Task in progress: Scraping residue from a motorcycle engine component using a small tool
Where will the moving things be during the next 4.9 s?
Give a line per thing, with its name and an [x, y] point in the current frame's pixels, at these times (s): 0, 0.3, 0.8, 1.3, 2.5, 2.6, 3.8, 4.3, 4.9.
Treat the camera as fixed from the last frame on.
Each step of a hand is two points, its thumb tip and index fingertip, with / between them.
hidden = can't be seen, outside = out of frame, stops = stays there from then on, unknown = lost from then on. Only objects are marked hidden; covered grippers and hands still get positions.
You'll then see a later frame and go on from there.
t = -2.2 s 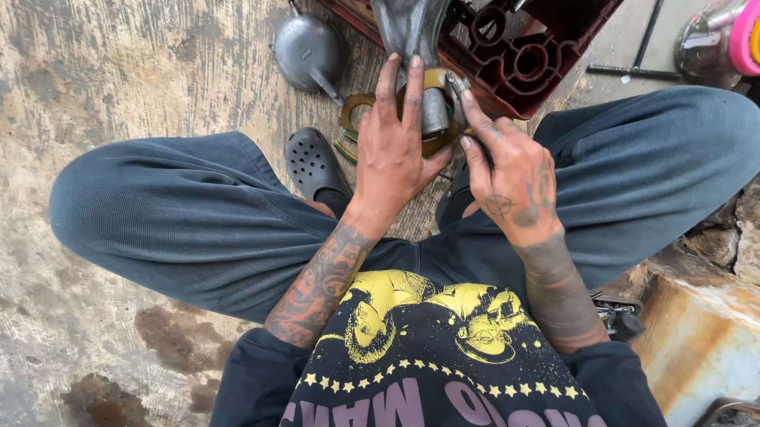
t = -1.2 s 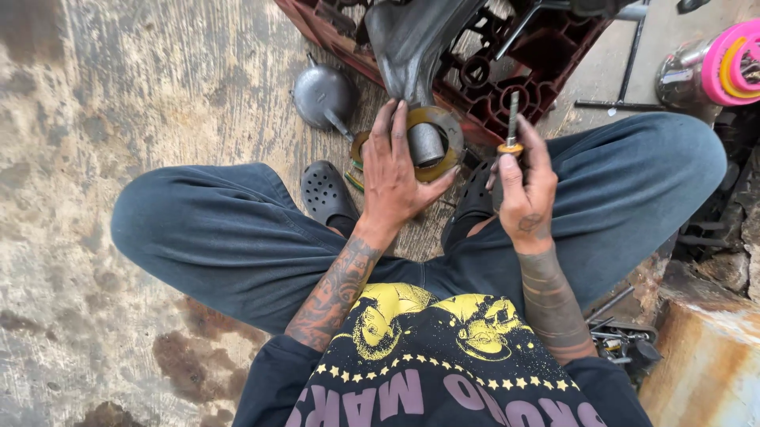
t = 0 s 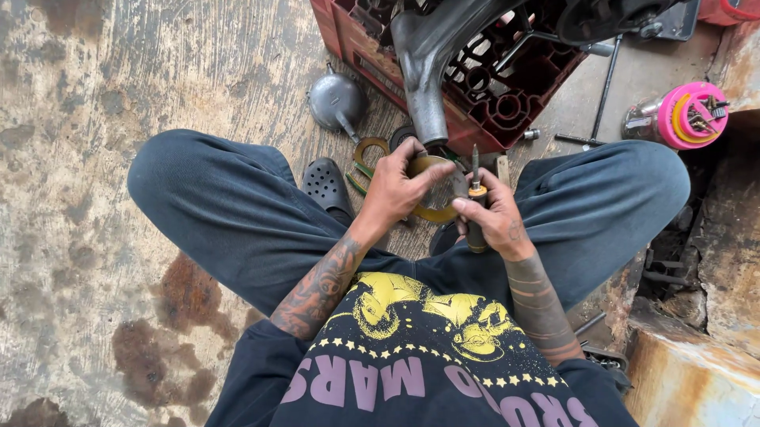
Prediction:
flat brownish metal ring: [436, 189] [437, 195] [446, 163] [444, 150] [437, 137] stops
screwdriver with black and orange handle: [477, 193] [479, 196] [503, 175] [457, 167] [452, 156] stops
left hand: [452, 169]/[430, 167] [448, 169]/[428, 174] [418, 153]/[433, 137] [422, 147]/[425, 128] [425, 131]/[423, 127] [425, 130]/[423, 127] [426, 127]/[425, 127] [429, 125]/[426, 129] [431, 124]/[427, 129]
right hand: [455, 201]/[458, 191] [458, 204]/[459, 196] [501, 181]/[503, 138] [454, 174]/[457, 142] [450, 162]/[454, 130] [452, 161]/[454, 130] [454, 152]/[451, 120] stops

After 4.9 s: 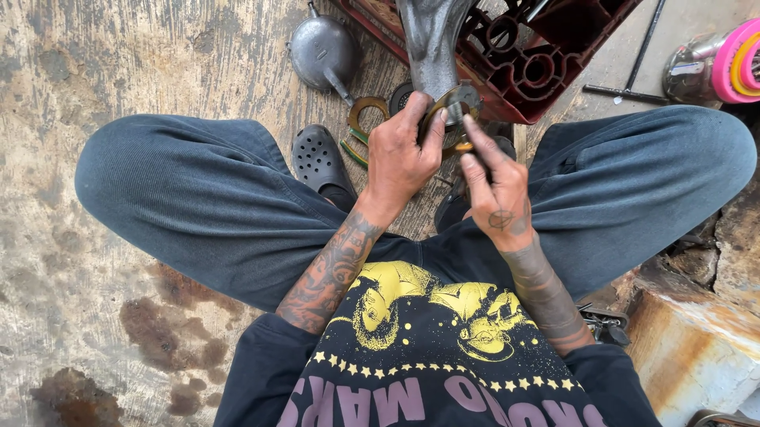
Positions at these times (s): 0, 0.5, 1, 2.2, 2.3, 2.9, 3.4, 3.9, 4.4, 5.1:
screwdriver with black and orange handle: [464, 147] [464, 147] [459, 149] [463, 147] [473, 140] [466, 144] [470, 143] [476, 137] [470, 142] [471, 145]

